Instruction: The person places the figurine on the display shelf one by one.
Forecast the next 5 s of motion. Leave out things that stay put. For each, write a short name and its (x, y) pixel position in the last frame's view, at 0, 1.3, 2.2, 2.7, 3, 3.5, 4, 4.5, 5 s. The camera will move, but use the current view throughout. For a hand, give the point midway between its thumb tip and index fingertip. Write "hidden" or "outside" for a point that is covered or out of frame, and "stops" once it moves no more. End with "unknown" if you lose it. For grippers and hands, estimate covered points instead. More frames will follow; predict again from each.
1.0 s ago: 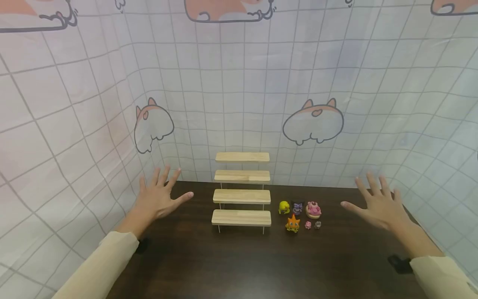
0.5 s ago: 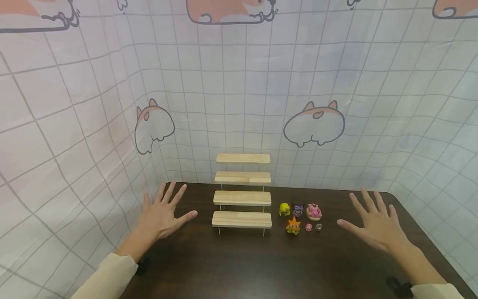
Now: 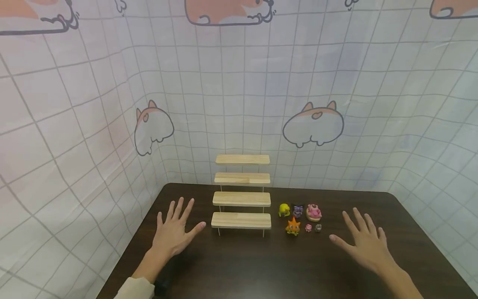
tiny gray figurine: (318, 228) (318, 228) (318, 228) (317, 227) (318, 227) (318, 225) (320, 223) (322, 220) (321, 214)
right hand: (334, 219) (323, 221) (315, 222) (313, 223) (314, 222) (314, 222) (316, 218) (318, 215) (317, 209)

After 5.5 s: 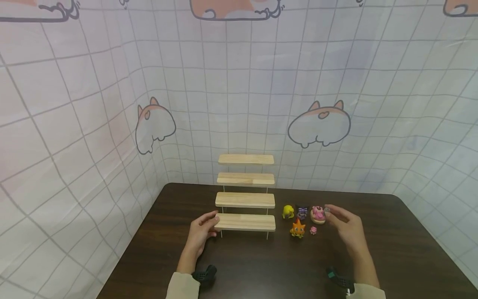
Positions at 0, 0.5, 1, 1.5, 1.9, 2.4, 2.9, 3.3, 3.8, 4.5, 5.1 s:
tiny gray figurine: (327, 211) (317, 206) (302, 204) (283, 206) (264, 207) (248, 201) (239, 193) (234, 192) (231, 192) stops
right hand: (322, 206) (312, 201) (297, 201) (279, 204) (261, 205) (246, 198) (236, 191) (232, 190) (229, 189) stops

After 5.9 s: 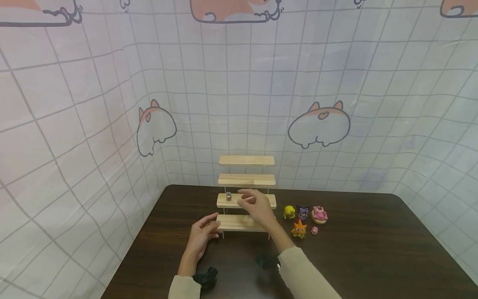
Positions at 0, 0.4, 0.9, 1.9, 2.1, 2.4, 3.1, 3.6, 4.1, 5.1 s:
tiny pink figurine: (315, 231) (315, 231) (315, 231) (315, 231) (315, 231) (315, 231) (315, 230) (316, 229) (316, 227) (315, 221)
right hand: (237, 194) (256, 206) (289, 205) (316, 210) (315, 215) (313, 220) (309, 225) (309, 226) (310, 222) (310, 216)

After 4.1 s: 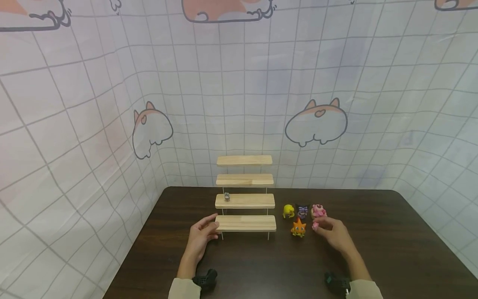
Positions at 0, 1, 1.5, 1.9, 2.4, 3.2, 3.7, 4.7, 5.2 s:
tiny pink figurine: (315, 226) (314, 220) (313, 218) (312, 214) (310, 210) (301, 209) (285, 211) (256, 198) (248, 195)
right hand: (309, 221) (309, 214) (308, 214) (307, 210) (305, 208) (295, 207) (281, 208) (253, 195) (245, 193)

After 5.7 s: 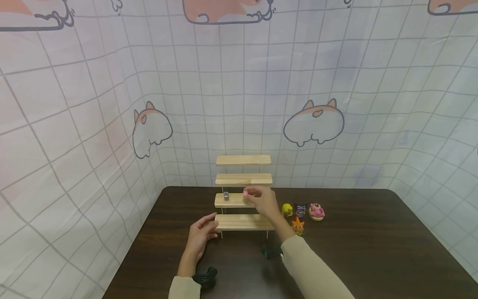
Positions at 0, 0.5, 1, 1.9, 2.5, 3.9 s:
right hand: (243, 191) (242, 192) (241, 192) (241, 193) (241, 193) (285, 205)

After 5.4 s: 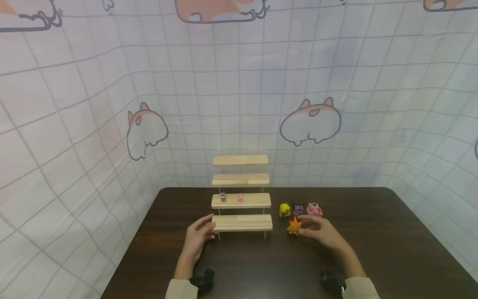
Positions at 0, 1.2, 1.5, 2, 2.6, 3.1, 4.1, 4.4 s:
orange and yellow star-headed figurine: (294, 226) (294, 226) (295, 226) (294, 222) (292, 217) (290, 215) (283, 213) (279, 213)
right hand: (296, 221) (292, 222) (292, 222) (292, 219) (290, 214) (287, 211) (281, 207) (278, 207)

